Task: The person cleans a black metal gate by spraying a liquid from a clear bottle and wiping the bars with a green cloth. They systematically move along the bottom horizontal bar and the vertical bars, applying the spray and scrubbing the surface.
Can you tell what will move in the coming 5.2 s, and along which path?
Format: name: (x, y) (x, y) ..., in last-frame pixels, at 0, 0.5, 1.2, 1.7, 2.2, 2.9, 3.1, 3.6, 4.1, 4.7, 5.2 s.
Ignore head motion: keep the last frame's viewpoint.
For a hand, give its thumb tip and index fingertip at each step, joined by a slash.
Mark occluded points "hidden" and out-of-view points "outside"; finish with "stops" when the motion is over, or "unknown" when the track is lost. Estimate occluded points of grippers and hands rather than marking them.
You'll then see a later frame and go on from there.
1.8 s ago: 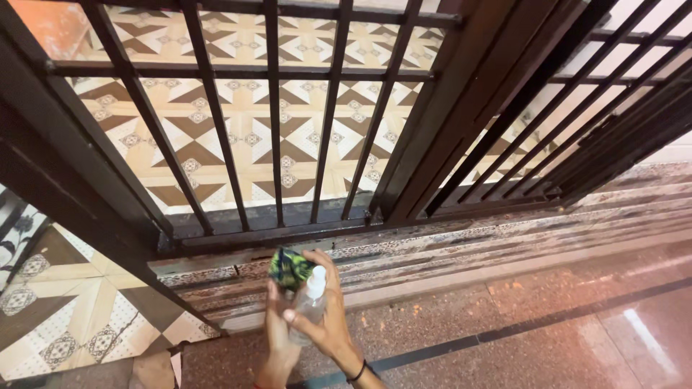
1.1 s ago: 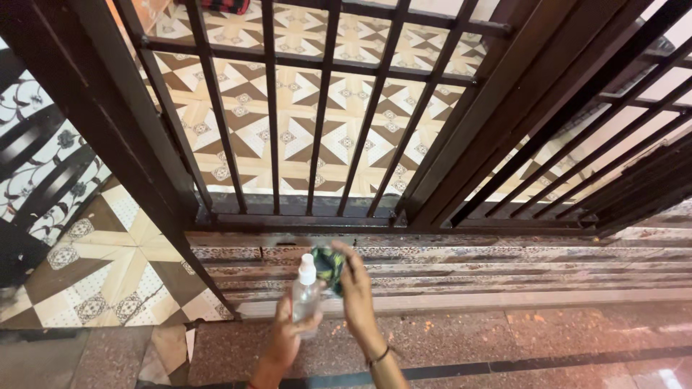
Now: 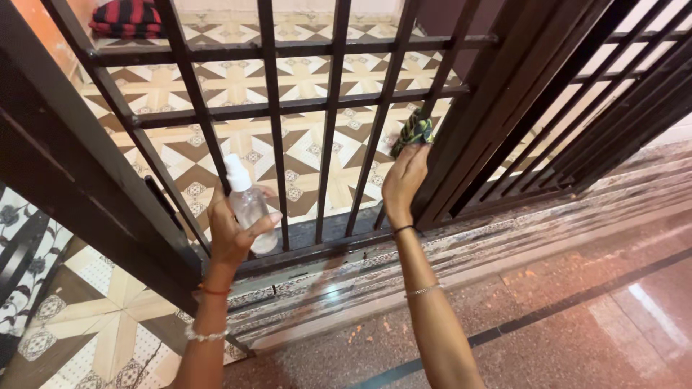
clear spray bottle: (250, 207) (258, 209) (266, 209) (266, 211) (264, 207) (262, 211) (261, 209) (266, 206) (263, 208) stops
green patterned cloth: (414, 132) (466, 194) (443, 206) (390, 216) (408, 169) (371, 143) (359, 194) (381, 168) (417, 202) (395, 228) (430, 182)
left hand: (275, 216)/(263, 193) (286, 207)/(261, 195) (286, 204)/(256, 187) (286, 206)/(256, 192) (285, 201)/(254, 189) (283, 205)/(249, 190) (281, 204)/(250, 190) (287, 200)/(255, 186) (286, 204)/(252, 188) stops
right hand: (417, 148)/(431, 131) (456, 198)/(478, 190) (428, 215)/(442, 204) (387, 222)/(395, 207) (401, 170)/(426, 147) (367, 159)/(391, 135) (355, 206)/(373, 186) (378, 176)/(389, 156) (412, 197)/(423, 197) (401, 235)/(403, 226) (429, 185)/(435, 180)

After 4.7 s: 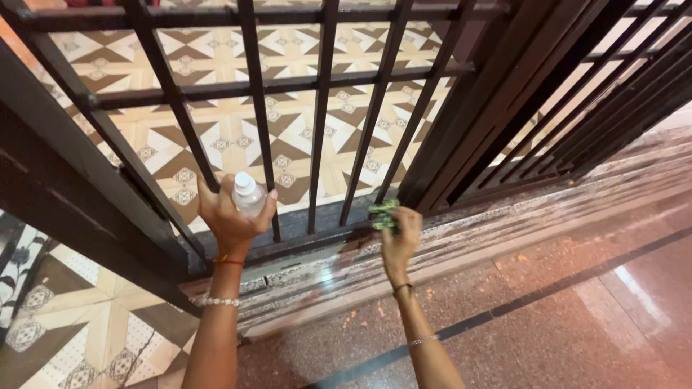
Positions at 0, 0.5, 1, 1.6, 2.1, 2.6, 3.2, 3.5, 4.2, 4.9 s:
clear spray bottle: (248, 196) (246, 199) (242, 200) (247, 201) (252, 200) (255, 200) (255, 200) (258, 201) (262, 198) (267, 196)
green patterned cloth: (385, 215) (420, 168) (387, 224) (374, 209) (297, 226) (331, 219) (370, 210) (360, 201) (355, 212) hidden
left hand: (271, 192)/(236, 177) (269, 194)/(233, 179) (269, 194)/(232, 179) (272, 193)/(234, 181) (275, 193)/(242, 188) (276, 193)/(247, 185) (276, 193)/(246, 183) (277, 194)/(248, 192) (281, 193)/(250, 188) (283, 192)/(253, 186)
right hand: (391, 222)/(393, 213) (419, 170)/(425, 165) (381, 237)/(392, 223) (361, 244)/(363, 221) (301, 263)/(293, 246) (237, 276)/(248, 269) (371, 244)/(368, 214) (350, 234)/(355, 197) (363, 255)/(360, 223) (249, 277)/(263, 268)

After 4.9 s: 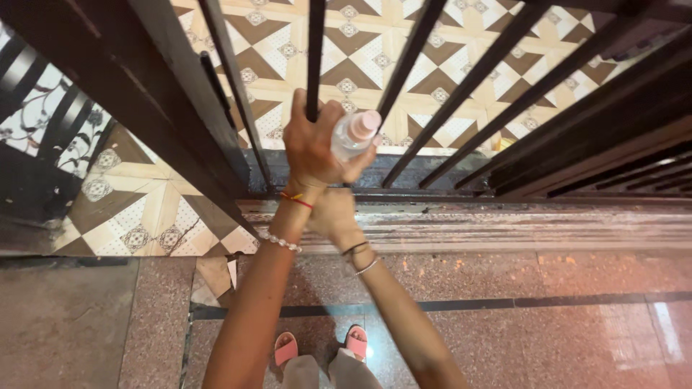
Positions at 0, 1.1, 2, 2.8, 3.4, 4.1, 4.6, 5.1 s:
clear spray bottle: (355, 136) (346, 130) (336, 124) (321, 130) (322, 131) (327, 132) (334, 133) (340, 129)
green patterned cloth: hidden (361, 202) (392, 193) (612, 147) outside (441, 195) (388, 165) (420, 164)
left hand: (374, 136)/(342, 119) (366, 133)/(333, 113) (361, 123)/(325, 112) (352, 128)/(313, 108) (354, 129)/(312, 110) (356, 129)/(318, 108) (360, 128)/(326, 115) (363, 128)/(329, 115)
right hand: (299, 210)/(314, 205) (375, 209)/(362, 191) (404, 200)/(397, 184) (566, 148)/(618, 156) (659, 86)/outside (426, 207)/(443, 191) (354, 181)/(368, 159) (388, 183)/(416, 160)

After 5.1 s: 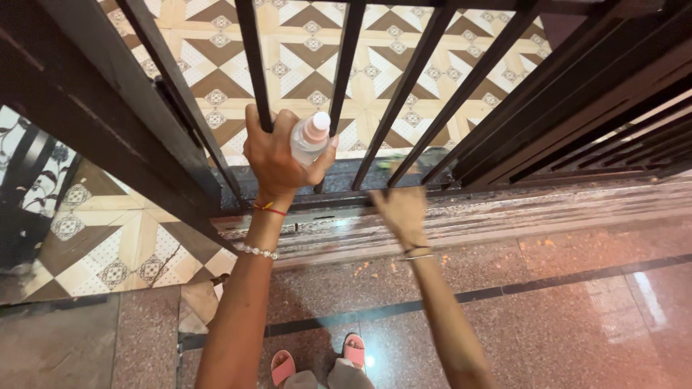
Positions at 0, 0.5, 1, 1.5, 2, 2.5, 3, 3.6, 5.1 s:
clear spray bottle: (310, 138) (319, 135) (319, 141) (319, 137) (313, 140) (311, 136) (306, 137) (312, 138) (326, 134)
green patterned cloth: (396, 166) (409, 174) (422, 182) (294, 228) (325, 209) (353, 200) (457, 229) (416, 169) hidden
right hand: (366, 188)/(392, 164) (247, 221)/(256, 199) (391, 201)/(413, 180) (305, 223)/(297, 197) (336, 212)/(334, 191) (360, 207)/(364, 193) (457, 225)/(462, 220) (369, 198)/(398, 186) (266, 221)/(273, 201)

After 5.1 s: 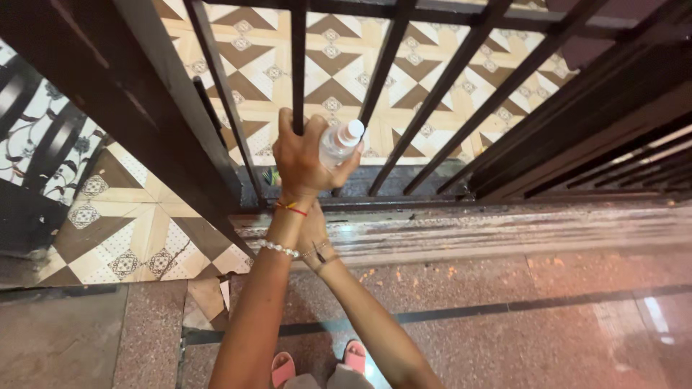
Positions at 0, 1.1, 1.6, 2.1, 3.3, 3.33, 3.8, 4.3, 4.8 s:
green patterned cloth: hidden (437, 167) (403, 167) (370, 167) hidden hidden (447, 176) (380, 172) (332, 171)
right hand: (275, 225)/(283, 206) (397, 199)/(428, 186) (277, 209)/(290, 208) (325, 207)/(347, 218) (298, 211)/(315, 184) (312, 207)/(330, 180) (403, 211)/(433, 189) (349, 210)/(376, 178) (314, 212)/(339, 206)

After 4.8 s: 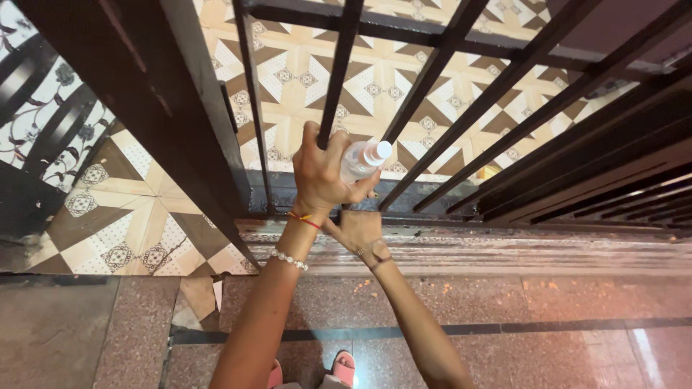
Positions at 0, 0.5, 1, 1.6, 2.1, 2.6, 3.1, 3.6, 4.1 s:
clear spray bottle: (362, 161) (363, 163) (362, 160) (356, 157) (350, 166) (349, 165) (350, 160) (353, 170) (347, 170)
green patterned cloth: (339, 183) (288, 178) (285, 177) (436, 224) (519, 148) (544, 147) (476, 211) (553, 174) (536, 221)
left hand: (378, 166)/(349, 144) (378, 164)/(347, 141) (377, 164)/(348, 142) (376, 160)/(344, 147) (373, 165)/(339, 154) (371, 167)/(340, 154) (374, 164)/(341, 149) (377, 169)/(344, 156) (372, 168)/(339, 149)
right hand: (319, 223)/(343, 218) (268, 231)/(296, 219) (261, 232)/(287, 221) (446, 230)/(445, 217) (539, 162)/(534, 145) (564, 171)/(557, 139) (492, 217)/(501, 207) (552, 174)/(585, 170) (568, 215)/(584, 191)

